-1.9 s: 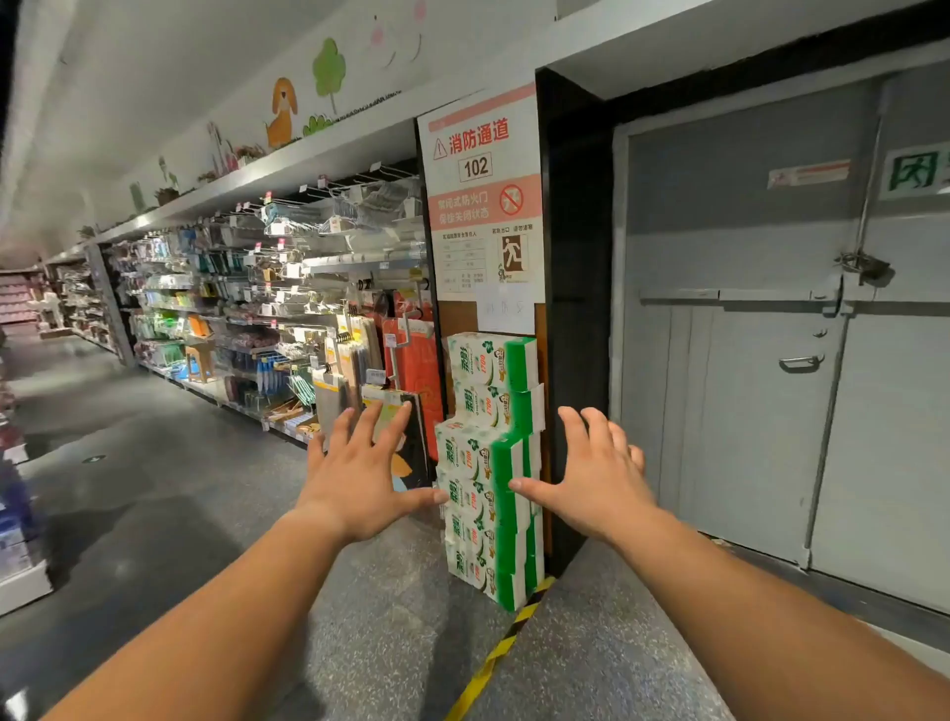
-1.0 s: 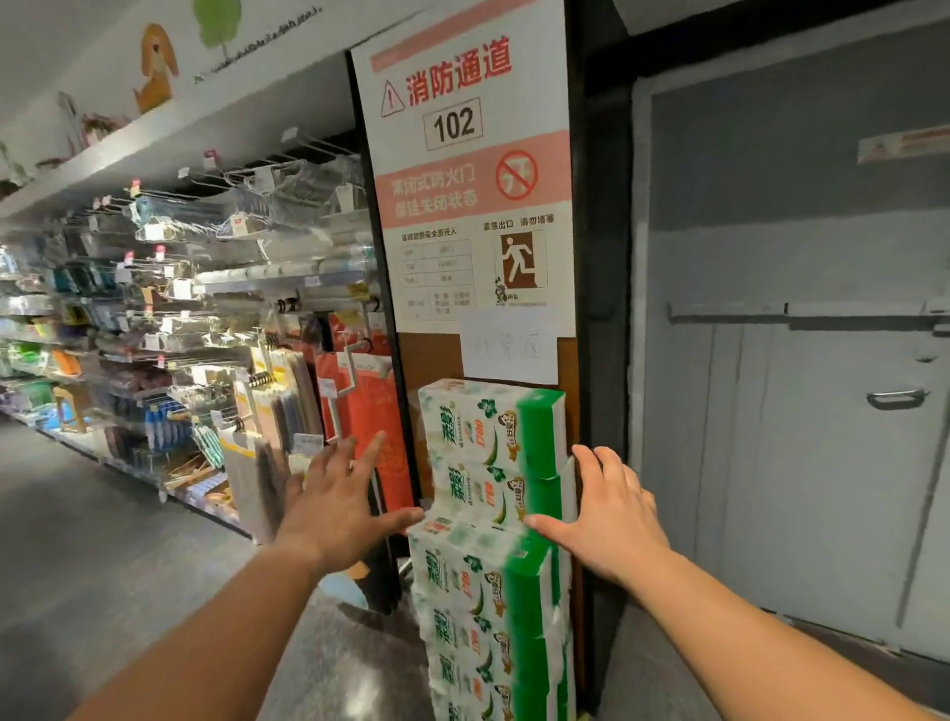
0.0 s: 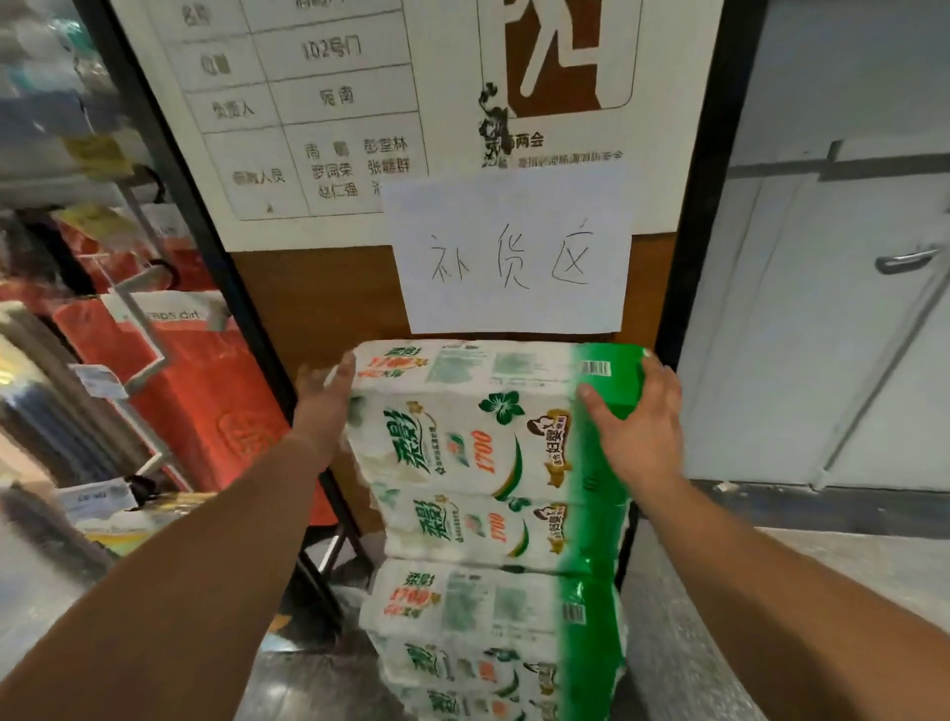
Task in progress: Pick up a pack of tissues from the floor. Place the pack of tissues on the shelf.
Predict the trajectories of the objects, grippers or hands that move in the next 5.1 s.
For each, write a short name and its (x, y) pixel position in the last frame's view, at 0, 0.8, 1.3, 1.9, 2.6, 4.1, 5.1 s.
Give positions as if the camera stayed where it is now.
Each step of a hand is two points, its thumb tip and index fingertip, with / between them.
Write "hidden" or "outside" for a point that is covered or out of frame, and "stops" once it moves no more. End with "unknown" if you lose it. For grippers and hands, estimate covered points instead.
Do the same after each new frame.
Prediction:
white and green tissue pack: (490, 421) (473, 430) (243, 578) hidden hidden hidden hidden
left hand: (354, 352)/(326, 367) (327, 393)/(328, 395) outside unknown
right hand: (584, 385)/(646, 354) (587, 374)/(621, 365) (371, 432)/(410, 409) outside unknown

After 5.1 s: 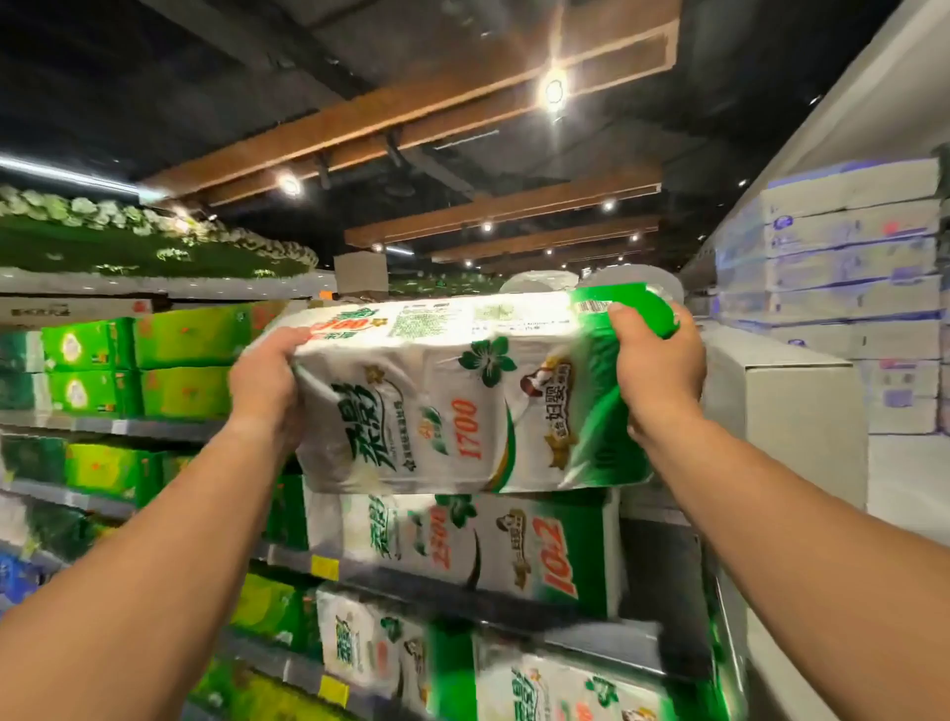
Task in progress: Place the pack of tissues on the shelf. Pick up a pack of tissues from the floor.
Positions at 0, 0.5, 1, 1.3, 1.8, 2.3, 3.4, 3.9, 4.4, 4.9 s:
white and green tissue pack: (472, 392) (541, 365) (581, 378) (582, 373) (589, 368) (569, 364) hidden hidden hidden hidden
left hand: (317, 331)/(324, 329) (454, 326)/(460, 327) (501, 328)/(502, 334) (514, 317)/(505, 329) (537, 372)/(501, 330) (545, 353)/(516, 309) unknown
right hand: (617, 304)/(630, 315) (634, 298)/(658, 297) (589, 336)/(623, 323) (627, 355)/(645, 312) (639, 342)/(652, 315) (613, 359)/(628, 321) unknown

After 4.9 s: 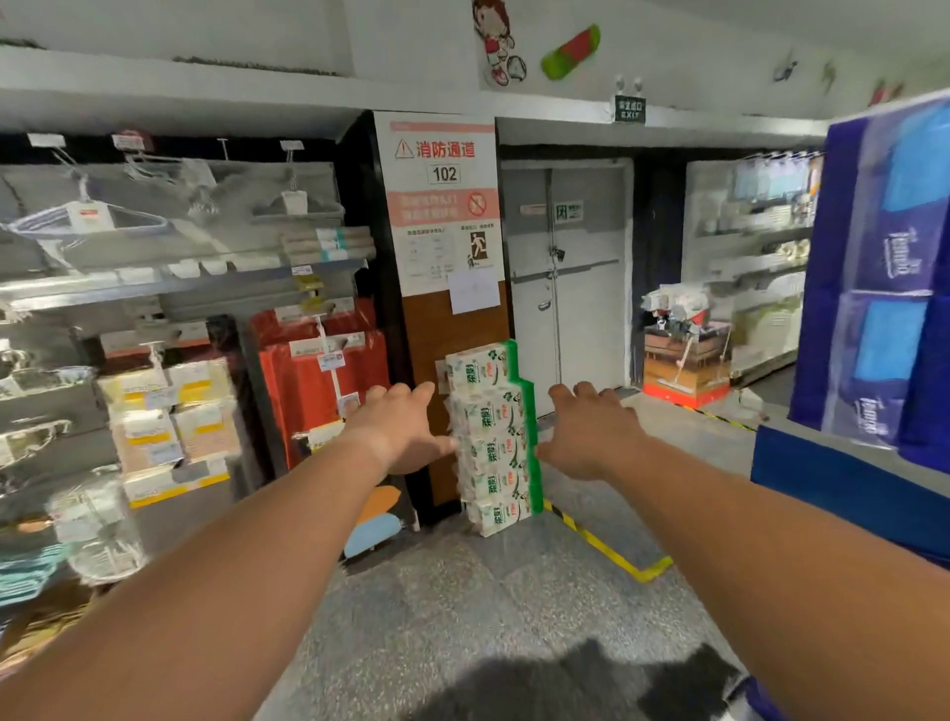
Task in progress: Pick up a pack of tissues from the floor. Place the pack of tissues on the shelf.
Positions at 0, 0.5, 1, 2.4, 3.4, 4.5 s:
white and green tissue pack: (479, 366) (479, 366) (479, 366) (484, 358) (481, 364) (421, 410)
left hand: (459, 434)/(429, 379) (471, 348)/(452, 321) (482, 335)/(468, 319) (476, 357)/(461, 342) (471, 361)/(458, 346) (442, 399)/(405, 380)
right hand: (531, 443)/(554, 395) (514, 358)/(522, 334) (508, 332)/(517, 315) (500, 347)/(493, 334) (498, 350)/(483, 338) (443, 379)/(412, 366)

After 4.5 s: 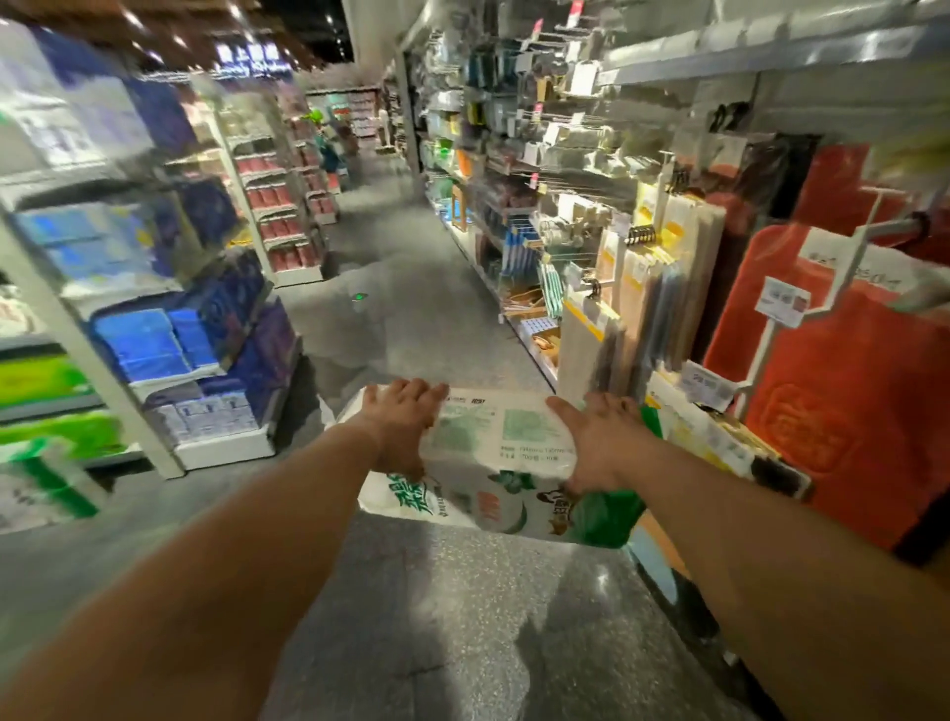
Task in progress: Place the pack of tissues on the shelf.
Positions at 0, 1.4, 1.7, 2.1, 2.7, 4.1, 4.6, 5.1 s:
white and green tissue pack: (502, 464) outside outside outside outside outside outside outside
left hand: (430, 474)/(443, 375) outside outside outside outside outside outside outside
right hand: (558, 486)/(551, 388) outside outside outside outside outside outside outside

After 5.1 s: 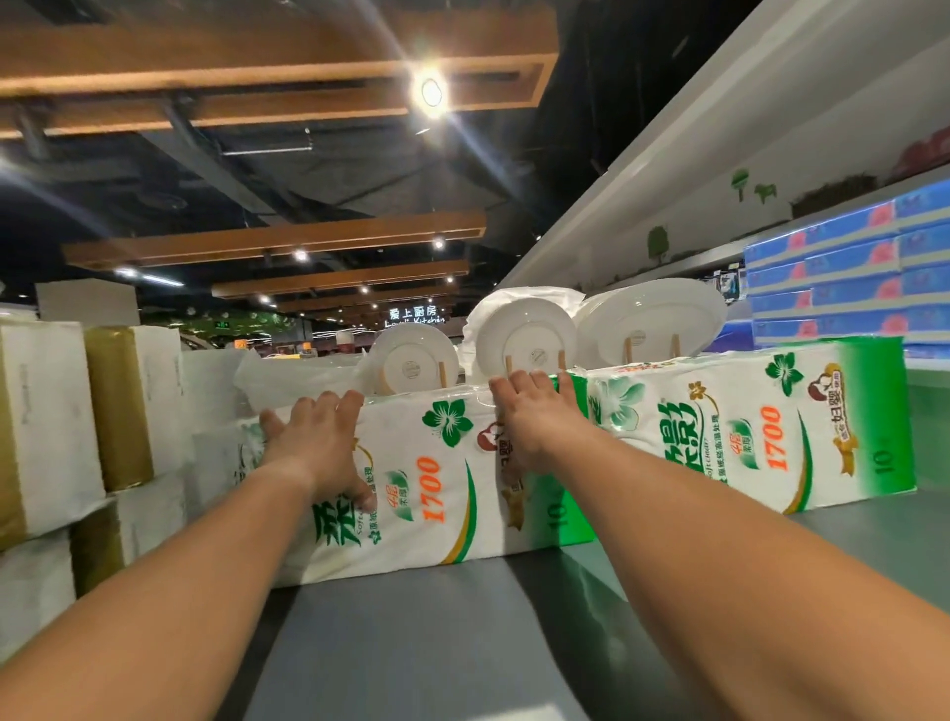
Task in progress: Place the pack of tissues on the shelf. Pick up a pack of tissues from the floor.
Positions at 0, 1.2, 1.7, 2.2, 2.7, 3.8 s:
white and green tissue pack: (420, 479) (391, 523) (196, 664) (196, 664) hidden hidden
left hand: (377, 506)/(358, 400) (414, 580)/(384, 416) outside/(677, 624) unknown
right hand: (523, 452)/(496, 374) (551, 584)/(561, 410) unknown

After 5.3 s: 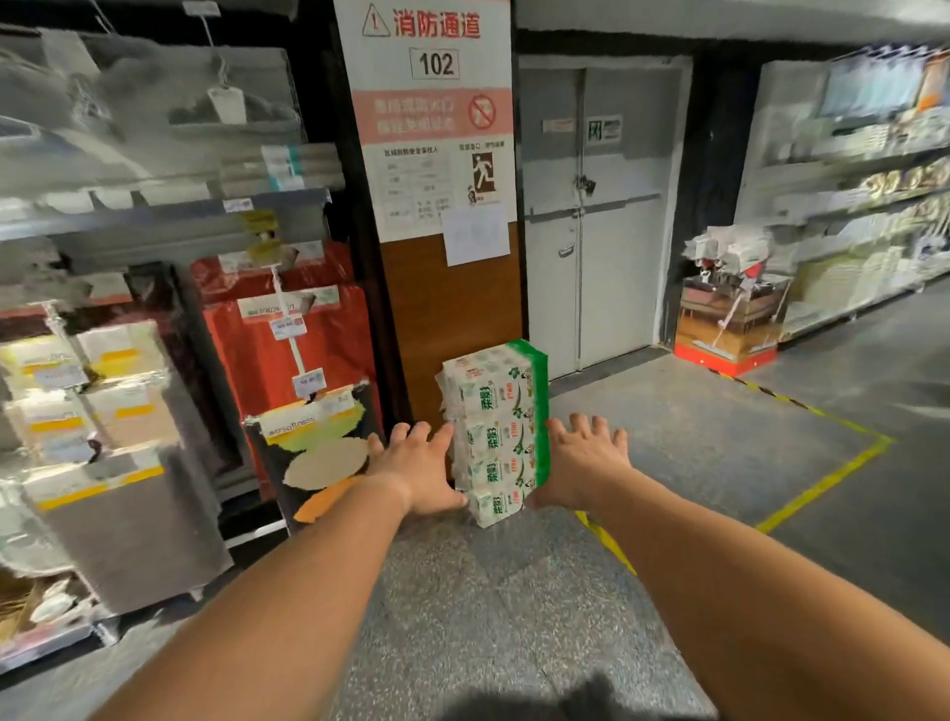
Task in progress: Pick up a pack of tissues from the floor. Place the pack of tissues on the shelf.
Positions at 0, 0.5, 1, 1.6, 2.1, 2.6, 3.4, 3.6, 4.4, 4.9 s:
white and green tissue pack: (497, 385) (497, 385) (497, 385) (497, 385) (501, 382) (503, 385) (461, 366) (442, 372) (396, 537) outside
left hand: (472, 494)/(448, 417) (485, 377)/(472, 339) (505, 344)/(488, 324) (499, 361)/(478, 345) (492, 383)/(477, 362) (492, 383)/(476, 363) (464, 364)/(433, 342) (450, 371)/(413, 349) (459, 522)/(379, 519) outside
right hand: (522, 501)/(550, 421) (514, 375)/(534, 332) (532, 344)/(539, 317) (518, 353)/(515, 332) (525, 367)/(511, 350) (526, 372)/(509, 350) (485, 345)/(460, 328) (466, 349)/(435, 329) (420, 461)/(349, 455) (315, 714)/outside

